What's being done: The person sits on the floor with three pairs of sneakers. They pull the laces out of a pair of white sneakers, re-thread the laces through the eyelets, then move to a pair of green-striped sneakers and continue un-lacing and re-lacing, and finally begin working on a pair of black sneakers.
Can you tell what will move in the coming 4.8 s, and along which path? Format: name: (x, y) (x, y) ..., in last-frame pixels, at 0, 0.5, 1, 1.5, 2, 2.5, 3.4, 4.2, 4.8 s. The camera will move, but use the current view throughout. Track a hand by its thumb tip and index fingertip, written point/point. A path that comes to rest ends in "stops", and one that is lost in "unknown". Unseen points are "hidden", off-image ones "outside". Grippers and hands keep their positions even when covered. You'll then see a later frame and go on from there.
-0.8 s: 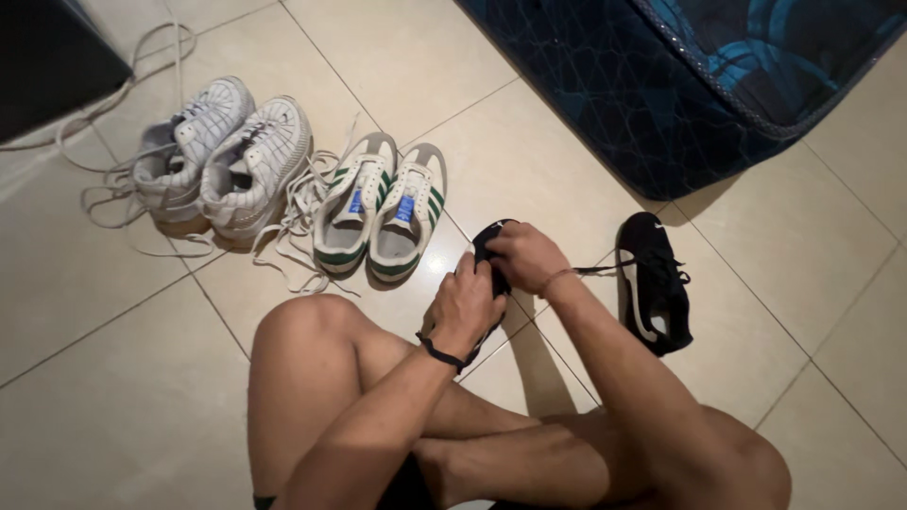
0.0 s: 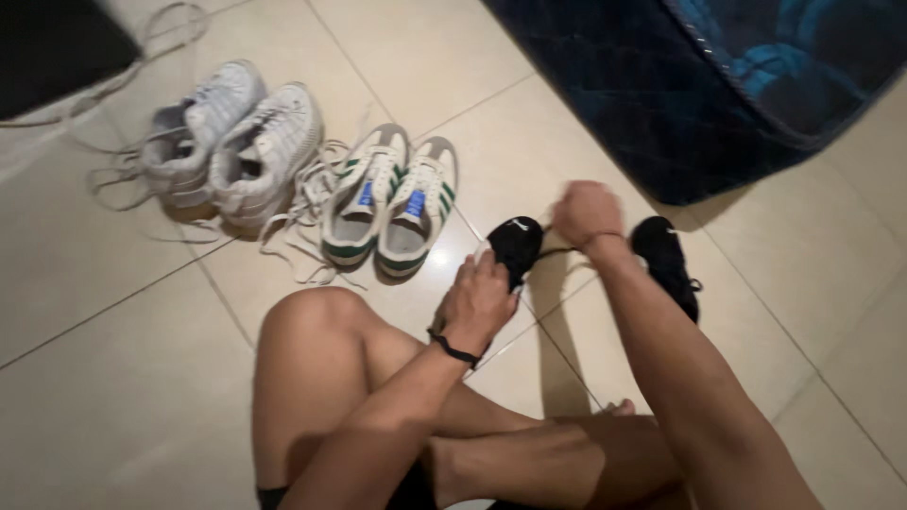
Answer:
black shoelace: (553, 252) (529, 275) (550, 240) (577, 213) (605, 253) (593, 262) (595, 274) (508, 378) (546, 251)
right hand: (552, 215)/(553, 209) (505, 251)/(498, 255) (573, 208)/(566, 188) (637, 163)/(632, 168) (540, 258)/(532, 244) (511, 267)/(518, 265) (695, 295)/(721, 302) (530, 251)/(536, 254) (614, 165)/(619, 169)

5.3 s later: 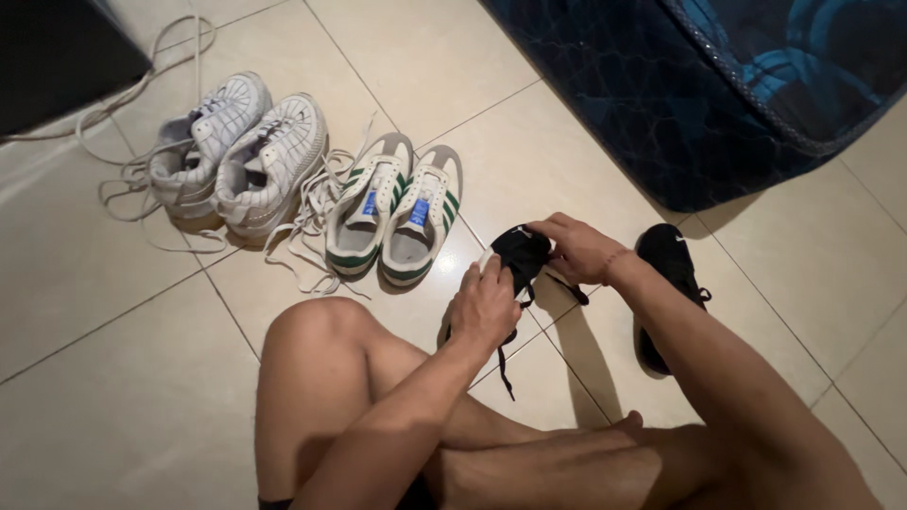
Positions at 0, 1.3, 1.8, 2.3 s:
black shoelace: (546, 283) (527, 304) (573, 246) hidden
black Puma sneaker: (503, 275) (499, 277) (503, 275) (517, 262)
left hand: (510, 302)/(503, 272) (511, 304)/(503, 272) (509, 302)/(503, 275) (539, 292)/(523, 255)
right hand: (562, 261)/(527, 227) (544, 268)/(512, 239) (630, 227)/(624, 231) (809, 209)/(807, 209)

